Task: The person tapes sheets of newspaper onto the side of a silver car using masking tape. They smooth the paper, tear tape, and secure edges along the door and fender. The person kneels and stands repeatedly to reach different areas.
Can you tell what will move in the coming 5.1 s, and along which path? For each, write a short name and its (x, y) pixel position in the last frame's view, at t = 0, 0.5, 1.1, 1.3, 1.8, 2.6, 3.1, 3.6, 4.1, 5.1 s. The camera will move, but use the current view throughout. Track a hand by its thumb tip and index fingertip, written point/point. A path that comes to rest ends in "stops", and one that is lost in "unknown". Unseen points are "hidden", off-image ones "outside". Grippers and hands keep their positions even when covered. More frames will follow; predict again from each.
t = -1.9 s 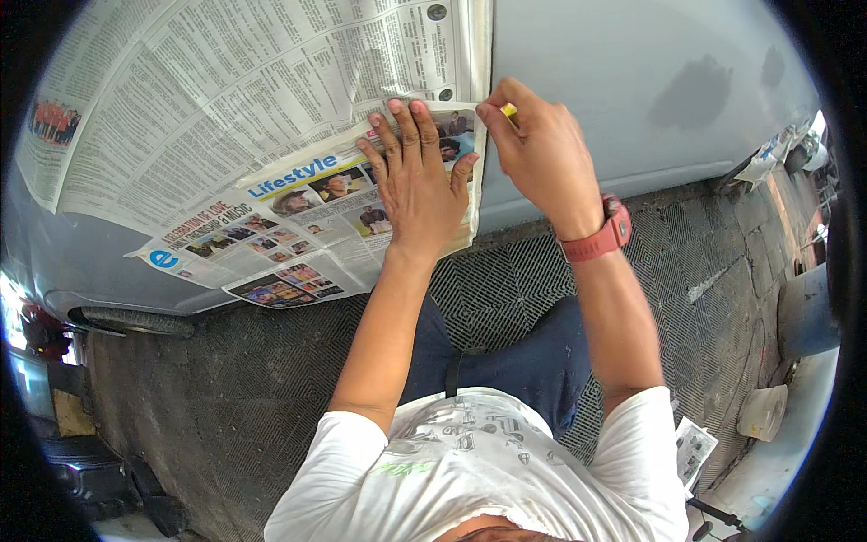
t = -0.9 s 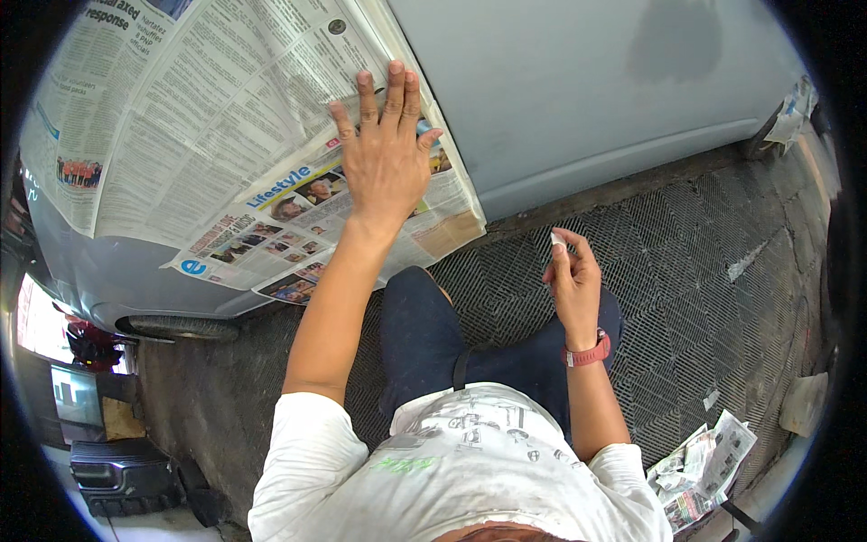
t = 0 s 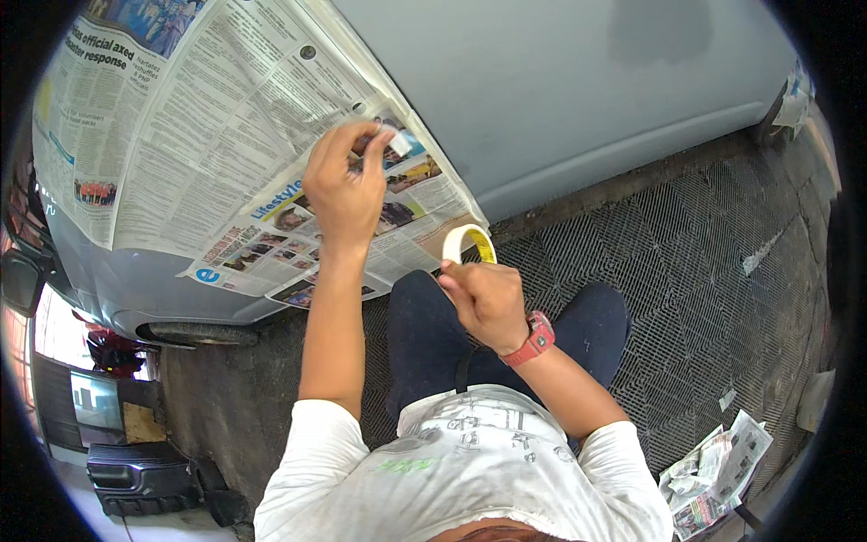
roll of masking tape: (469, 248) (539, 256) (495, 247) (460, 221) (460, 188) (458, 188) hidden hidden hidden hidden
left hand: (388, 136)/(375, 131) (402, 111)/(364, 85) (463, 216)/(461, 198) (448, 213)/(445, 204) (329, 36)/(330, 32) (347, 24)/outside (313, 37)/(315, 7) (344, 89)/(364, 44) unknown
right hand: (442, 277)/(449, 267) (528, 265)/(528, 264) (489, 274)/(513, 207) (452, 250)/(463, 174) (456, 176)/(456, 185) (454, 170)/(457, 183) (455, 168)/(456, 180) (447, 169)/(448, 182) stops

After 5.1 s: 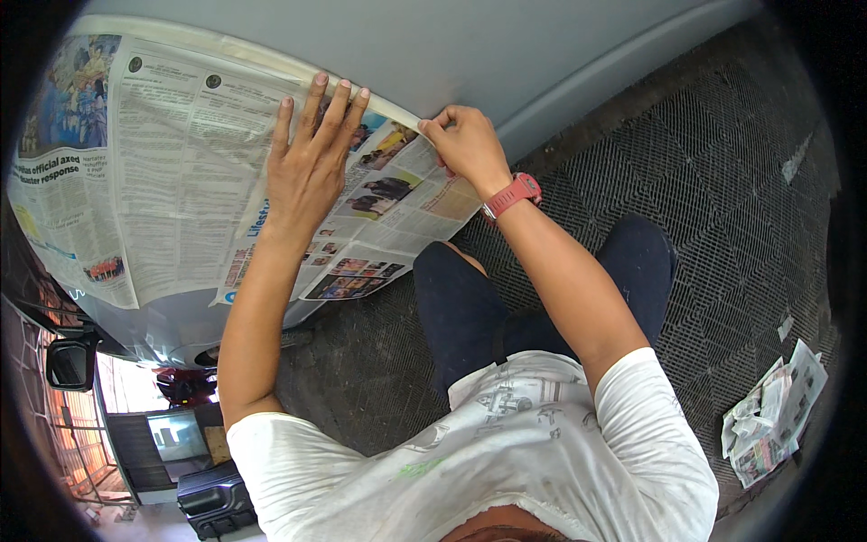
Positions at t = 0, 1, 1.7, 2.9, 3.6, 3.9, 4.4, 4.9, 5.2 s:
roll of masking tape: hidden (474, 171) hidden (548, 242) (508, 246) (479, 266) (555, 238) (581, 247) (614, 243)
left hand: (353, 137)/(366, 94) (399, 171)/(416, 129) (423, 174)/(436, 132) (456, 190)/(464, 149) (497, 247)/(494, 241) (448, 251)/(445, 251) (310, 309)/(311, 307) (304, 294)/(307, 299) (304, 297)/(301, 309)
right hand: (424, 124)/(432, 139) (461, 169)/(464, 170) (451, 144)/(456, 156) (548, 213)/(543, 219) (507, 264)/(506, 217) (479, 269)/(478, 269) (546, 255)/(548, 255) (566, 255)/(570, 254) (592, 249)/(597, 246)

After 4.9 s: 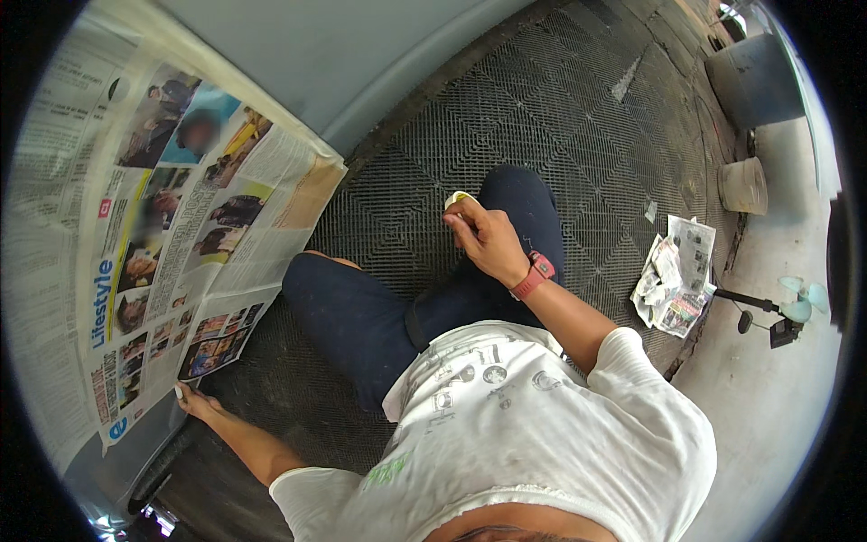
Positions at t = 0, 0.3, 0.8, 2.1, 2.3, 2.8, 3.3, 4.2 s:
roll of masking tape: (461, 206) (493, 192) (517, 182) (606, 444) (560, 494) outside (512, 537) (532, 516)
left hand: (175, 379)/(180, 383) (176, 381)/(180, 396) (286, 306)/(273, 301) (327, 459)/(314, 423) (280, 430)/(273, 395) (252, 425)/(248, 384) (297, 509)/(280, 469) outside
right hand: (449, 219)/(451, 217) (474, 205)/(475, 201) (487, 212)/(485, 168) (595, 448)/(619, 426) (549, 497)/(574, 477) outside/(503, 541) (537, 530)/(532, 526) (559, 509)/(547, 505)

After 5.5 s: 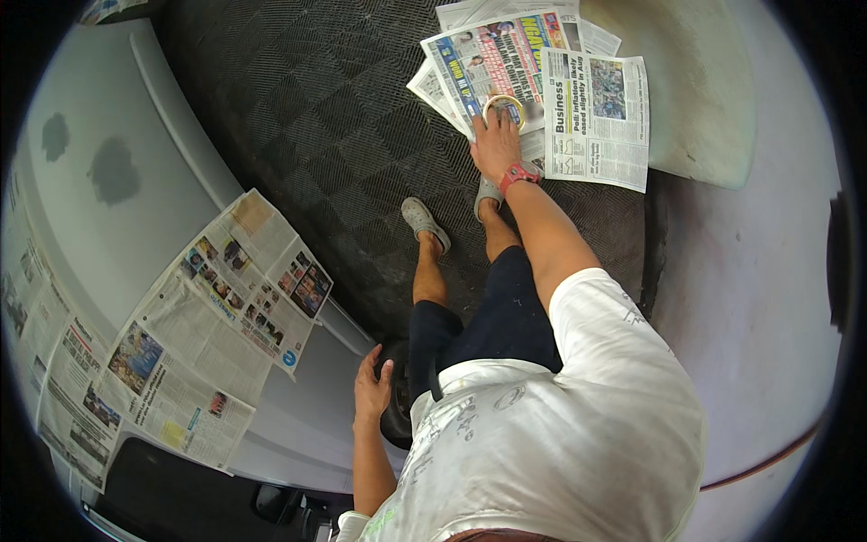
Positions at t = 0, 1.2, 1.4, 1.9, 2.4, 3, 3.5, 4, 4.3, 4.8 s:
roll of masking tape: (504, 112) (440, 365) (420, 428) (650, 272) hidden (632, 429) (442, 534) (364, 459) (430, 485) (448, 496)
newspaper sheet with colourful front page: (496, 68) (451, 383) (469, 409) (614, 337) (769, 175) (690, 317) (520, 460) (471, 485) (488, 507) (447, 514)
folded newspaper section with cartoon pictures: hidden (381, 366) (408, 387) (535, 318) (601, 140) hidden hidden hidden hidden hidden
left hand: (389, 361)/(378, 346) (424, 386)/(400, 313) (400, 383)/(393, 309) (517, 294)/(526, 271) (568, 116)/(553, 111) (627, 327)/(622, 332) (517, 417)/(504, 415) (470, 514)/(462, 517) (451, 506)/(439, 511) (452, 506)/(441, 507)
right hand: (474, 143)/(477, 118) (414, 424)/(420, 396) (419, 442)/(429, 420) (623, 285)/(625, 265) unknown

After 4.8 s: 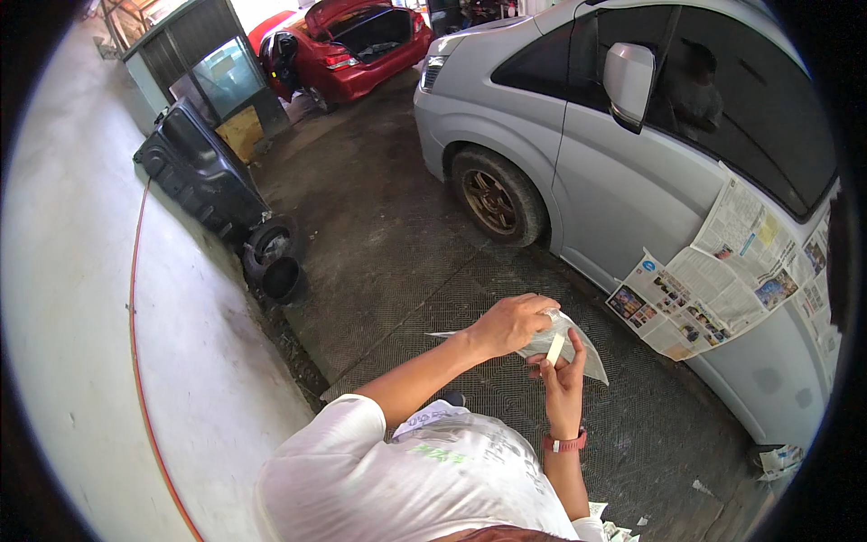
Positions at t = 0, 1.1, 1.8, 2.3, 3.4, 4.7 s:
roll of masking tape: (555, 350) (539, 339) (539, 326) (538, 316) hidden (542, 309)
newspaper sheet with colourful front page: (558, 339) (483, 361) (494, 336) (497, 331) (464, 295) (494, 330)
left hand: (540, 324)/(553, 316) (539, 328)/(535, 324) (516, 309)/(520, 299) (516, 299)/(516, 293) (469, 221)/(460, 218) (503, 306)/(516, 293)
right hand: (545, 359)/(569, 331) (532, 353)/(544, 326) (527, 315)/(530, 330) (521, 319)/(531, 310) (536, 320)/(531, 328) (523, 326)/(527, 296)

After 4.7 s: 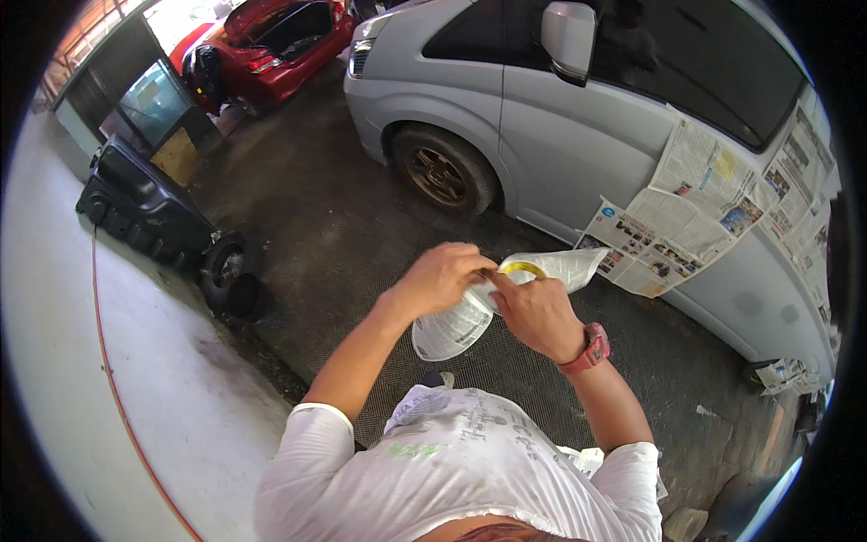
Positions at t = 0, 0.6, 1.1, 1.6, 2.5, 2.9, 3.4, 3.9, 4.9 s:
roll of masking tape: (522, 274) (584, 239) (578, 217) (544, 217) (532, 230) (528, 234) (544, 245) (646, 331) (740, 350)
newspaper sheet with colourful front page: (477, 305) (480, 264) (481, 274) (476, 303) (464, 290) (472, 297) (476, 298) (543, 283) (715, 331)
left hand: (481, 279)/(491, 263) (451, 243)/(457, 233) (443, 246)/(446, 238) (499, 251)/(497, 231) (467, 264)/(472, 254) (479, 269)/(488, 260) (497, 272)/(507, 265) (531, 237)/(533, 230) (702, 325)/(727, 327)
right hand: (505, 295)/(503, 264) (560, 251)/(561, 237) (555, 235)/(565, 231) (514, 256)/(514, 242) (511, 244)/(505, 243) (511, 254)/(516, 253) (526, 257)/(523, 257) (657, 316)/(663, 308) (724, 341)/(727, 336)

